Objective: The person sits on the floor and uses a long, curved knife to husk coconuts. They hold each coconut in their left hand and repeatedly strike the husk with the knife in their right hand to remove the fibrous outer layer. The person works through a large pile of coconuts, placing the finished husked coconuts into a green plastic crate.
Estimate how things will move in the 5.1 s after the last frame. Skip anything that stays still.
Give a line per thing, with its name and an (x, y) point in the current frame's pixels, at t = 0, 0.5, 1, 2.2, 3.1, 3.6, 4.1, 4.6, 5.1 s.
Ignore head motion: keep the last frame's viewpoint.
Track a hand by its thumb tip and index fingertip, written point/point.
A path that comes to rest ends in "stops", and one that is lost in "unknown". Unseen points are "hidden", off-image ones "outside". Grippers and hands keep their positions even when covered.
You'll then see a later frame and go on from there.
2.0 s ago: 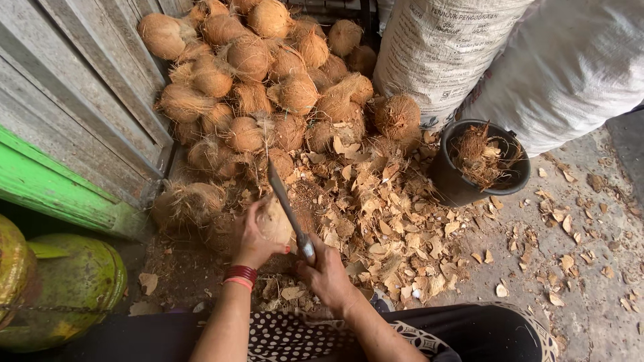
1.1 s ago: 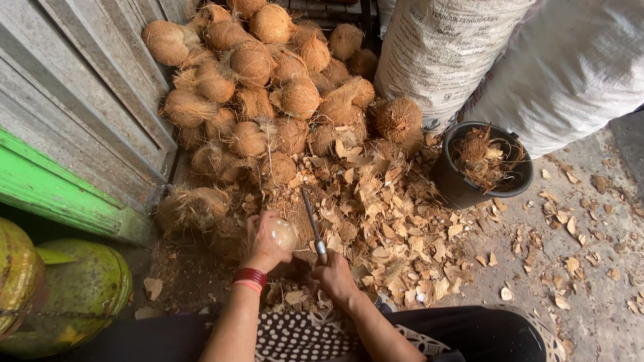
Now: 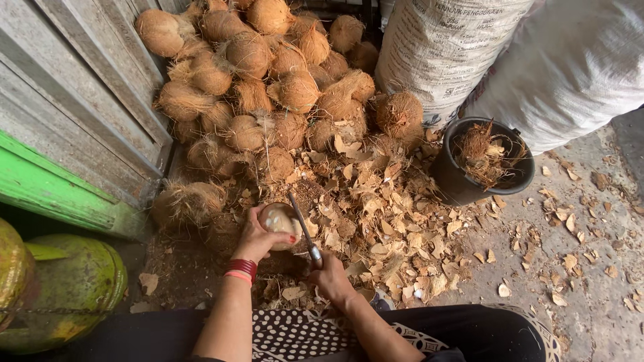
long knife: (306, 233) (299, 224) (323, 196) (317, 221) (308, 232) (322, 231) (315, 233) (313, 236) (301, 231)
pale husked coconut with white spots: (280, 225) (279, 224) (251, 217) outside outside (204, 198) (282, 221) (280, 228) (280, 226)
left hand: (293, 239)/(266, 207) (288, 238)/(268, 204) (253, 224)/(233, 213) outside outside (191, 199)/(179, 186) (300, 236)/(274, 202) (297, 248)/(264, 210) (295, 245)/(278, 212)
right hand: (309, 276)/(310, 270) (306, 274)/(307, 266) (320, 247)/(318, 237) (334, 251)/(335, 241) (326, 263)/(325, 257) (327, 265)/(325, 264) (322, 269)/(321, 265) (319, 267)/(315, 272) (318, 271)/(309, 260)

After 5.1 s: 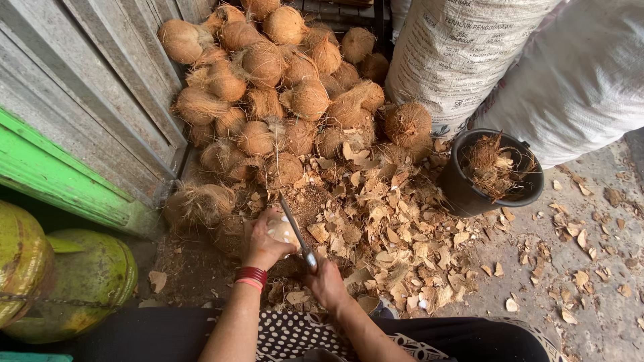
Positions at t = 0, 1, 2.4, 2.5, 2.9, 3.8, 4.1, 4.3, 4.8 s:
long knife: (300, 238) (316, 242) (317, 226) (307, 221) (310, 240) (281, 235) (308, 237) (308, 237) (306, 230)
left hand: (293, 252)/(277, 219) (296, 256)/(272, 212) (290, 255)/(276, 208) (286, 254)/(278, 210) (285, 246)/(258, 215) (294, 245)/(268, 210) (289, 246)/(265, 211) (289, 247)/(261, 216) (292, 245)/(275, 206)
right hand: (315, 279)/(307, 268) (322, 274)/(319, 276) (319, 269)/(318, 264) (312, 271)/(315, 269) (314, 278)/(310, 279) (301, 277)/(301, 275) (311, 275)/(308, 272) (312, 281)/(310, 277) (313, 278)/(309, 271)

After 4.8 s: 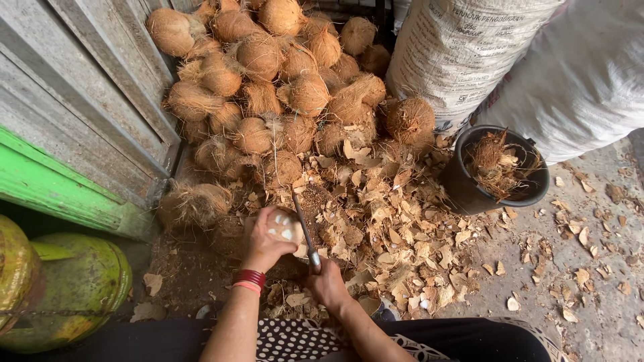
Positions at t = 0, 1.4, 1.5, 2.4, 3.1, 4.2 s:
long knife: (306, 232) (307, 237) (307, 236) (321, 226) (300, 223) (324, 232)
left hand: (291, 248)/(273, 207) (291, 253)/(271, 211) (289, 252)/(271, 211) (276, 260)/(275, 212) (300, 253)/(286, 207) (296, 252)/(285, 209)
right hand: (313, 283)/(308, 276) (315, 280)/(313, 269) (316, 279)/(312, 276) (322, 275)/(321, 271) stops

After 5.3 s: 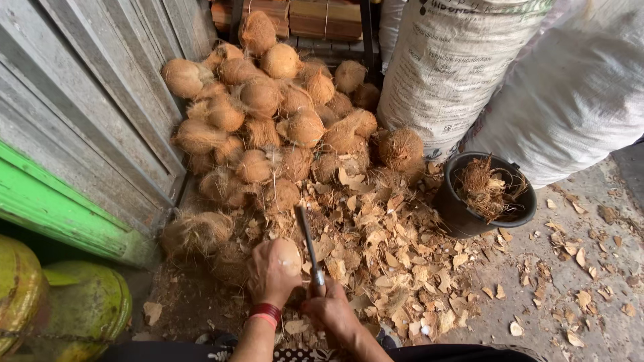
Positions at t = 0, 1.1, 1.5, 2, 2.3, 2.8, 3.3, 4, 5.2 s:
long knife: (311, 251) (309, 257) (308, 240) (306, 258) (293, 261) (300, 254) (300, 267) (293, 268) (293, 262)
pale husked coconut with white spots: (280, 260) (279, 257) (279, 251) (267, 257) (270, 257) (270, 262) (269, 262) (270, 265) (270, 269)
left hand: (296, 274)/(280, 238) (286, 284)/(284, 239) (289, 274)/(281, 234) (281, 278)/(260, 239) (288, 279)/(269, 243) (285, 260)/(262, 243) (257, 236)/(238, 238) (284, 285)/(274, 238) (278, 288)/(267, 246)
right hand: (309, 307)/(313, 297) (306, 302)/(306, 300) (311, 294)/(314, 291) (308, 299)/(305, 303) (304, 300)/(294, 298) (309, 298)/(305, 296) (307, 308)/(306, 307) (312, 304)/(304, 300) (304, 314)/(304, 308)

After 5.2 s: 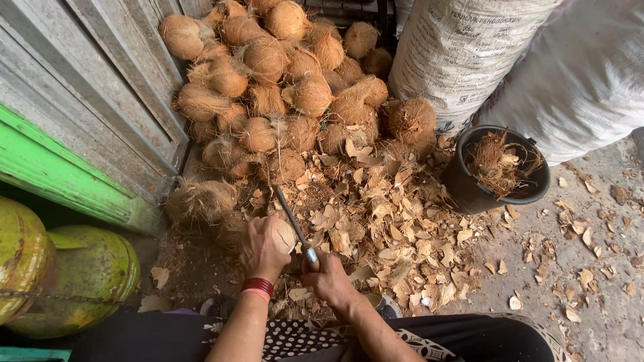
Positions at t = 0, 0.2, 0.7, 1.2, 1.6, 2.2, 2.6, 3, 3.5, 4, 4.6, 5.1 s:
long knife: (298, 230) (301, 237) (302, 215) (307, 241) (296, 238) (307, 241) (301, 237) (315, 214) (303, 241) (295, 238) (301, 228) (296, 239)
left hand: (282, 255)/(272, 213) (288, 257)/(273, 216) (277, 250)/(275, 217) (290, 251)/(257, 215) (278, 254)/(268, 216) (289, 245)/(270, 210) (286, 252)/(268, 214) (283, 250)/(263, 214) (280, 241)/(253, 214) (292, 252)/(270, 214) (282, 241)/(262, 216) (279, 241)/(258, 217)
right hand: (308, 281)/(308, 275) (307, 282)/(307, 274) (309, 269)/(314, 266) (311, 281)/(313, 277) (306, 280)/(299, 277) (312, 281)/(311, 278) (299, 279)/(299, 278) (311, 261)/(313, 262) (310, 284)/(309, 280) (314, 275)/(306, 265) (315, 274)/(309, 268) (317, 282)/(307, 271)

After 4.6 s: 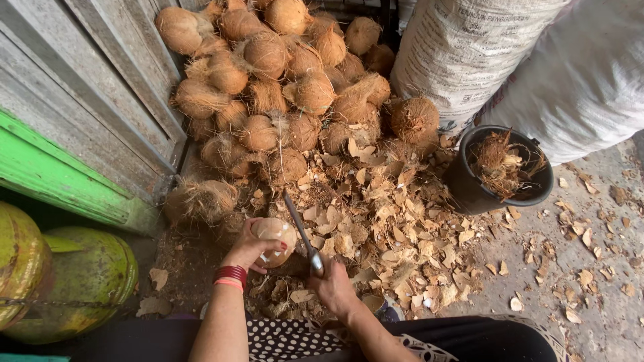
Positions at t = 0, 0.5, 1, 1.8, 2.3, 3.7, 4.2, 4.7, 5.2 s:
long knife: (304, 235) (299, 247) (304, 248) (315, 235) (302, 234) (307, 253) (328, 239) (330, 232) (325, 239)
pale husked coconut with white spots: (272, 241) (270, 243) (271, 250) (285, 237) (274, 237) (277, 239) (273, 244) outside outside
left hand: (286, 249)/(264, 222) (282, 249)/(260, 223) (280, 251)/(262, 225) (297, 261)/(277, 220) (283, 259)/(268, 216) (287, 266)/(273, 220) (297, 252)/(267, 219) outside outside
right hand: (319, 283)/(312, 277) (320, 291)/(310, 279) (317, 286)/(311, 286) (315, 287)/(318, 281) (307, 288)/(307, 282) (316, 284)/(312, 289) (330, 276)/(330, 278) (332, 267)/(333, 269) (320, 277)/(324, 276)

